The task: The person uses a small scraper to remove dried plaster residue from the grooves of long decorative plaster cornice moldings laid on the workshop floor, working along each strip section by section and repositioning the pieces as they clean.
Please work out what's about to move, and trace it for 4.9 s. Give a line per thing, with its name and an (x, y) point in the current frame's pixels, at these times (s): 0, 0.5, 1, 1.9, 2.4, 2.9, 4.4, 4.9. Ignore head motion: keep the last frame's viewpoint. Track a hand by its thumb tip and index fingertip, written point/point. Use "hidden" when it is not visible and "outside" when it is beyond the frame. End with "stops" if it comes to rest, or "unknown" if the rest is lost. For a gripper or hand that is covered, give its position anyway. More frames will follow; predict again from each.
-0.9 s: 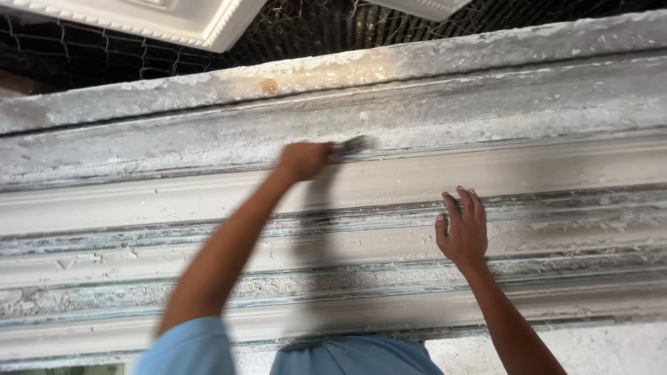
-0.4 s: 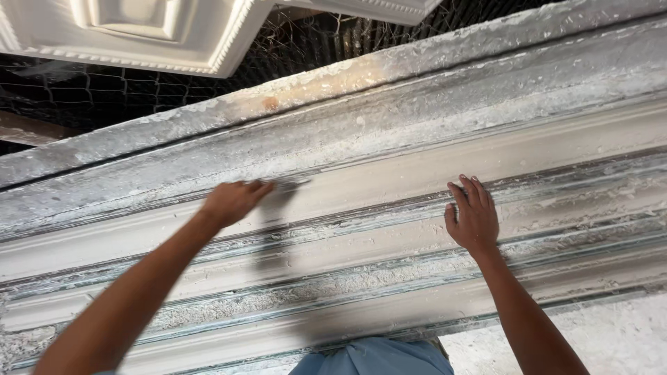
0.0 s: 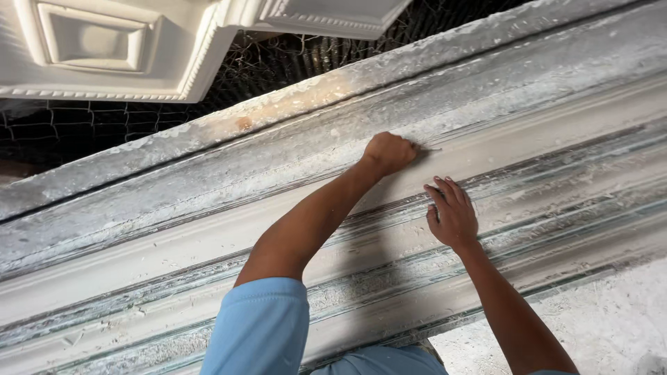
small metal scraper with purple handle: (419, 149) (310, 168) (401, 155) (339, 162) (471, 123) (414, 135) (553, 95) (501, 112)
left hand: (407, 153)/(403, 155) (300, 174)/(299, 169) (382, 166)/(393, 159) (335, 167)/(330, 164) (463, 127)/(454, 126) (414, 144)/(406, 140) (549, 104)/(535, 105) (505, 114)/(489, 115)
right hand: (432, 207)/(427, 187) (423, 207)/(423, 186) (498, 185)/(499, 163) (547, 171)/(546, 147) (552, 167)/(552, 144) (550, 171)/(550, 146) (655, 130)/(661, 108) (654, 133)/(662, 109)

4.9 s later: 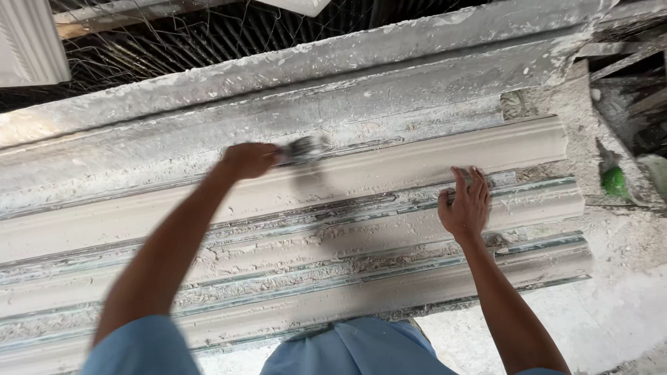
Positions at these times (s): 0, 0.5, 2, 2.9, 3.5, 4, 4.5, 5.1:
small metal scraper with purple handle: (293, 151) (298, 160) (398, 147) (393, 143) (493, 124) (528, 116) (338, 240) outside
left hand: (288, 155)/(288, 151) (267, 168)/(284, 154) (393, 161)/(401, 144) (381, 149)/(386, 138) (490, 119)/(491, 120) (510, 115)/(507, 114) (339, 259)/(329, 247) outside
right hand: (445, 191)/(454, 168) (447, 192)/(455, 168) (450, 191)/(456, 168) (442, 190)/(449, 169) (525, 173)/(552, 156) (526, 169)/(552, 149) (501, 163)/(508, 144) (176, 335)/(175, 333)

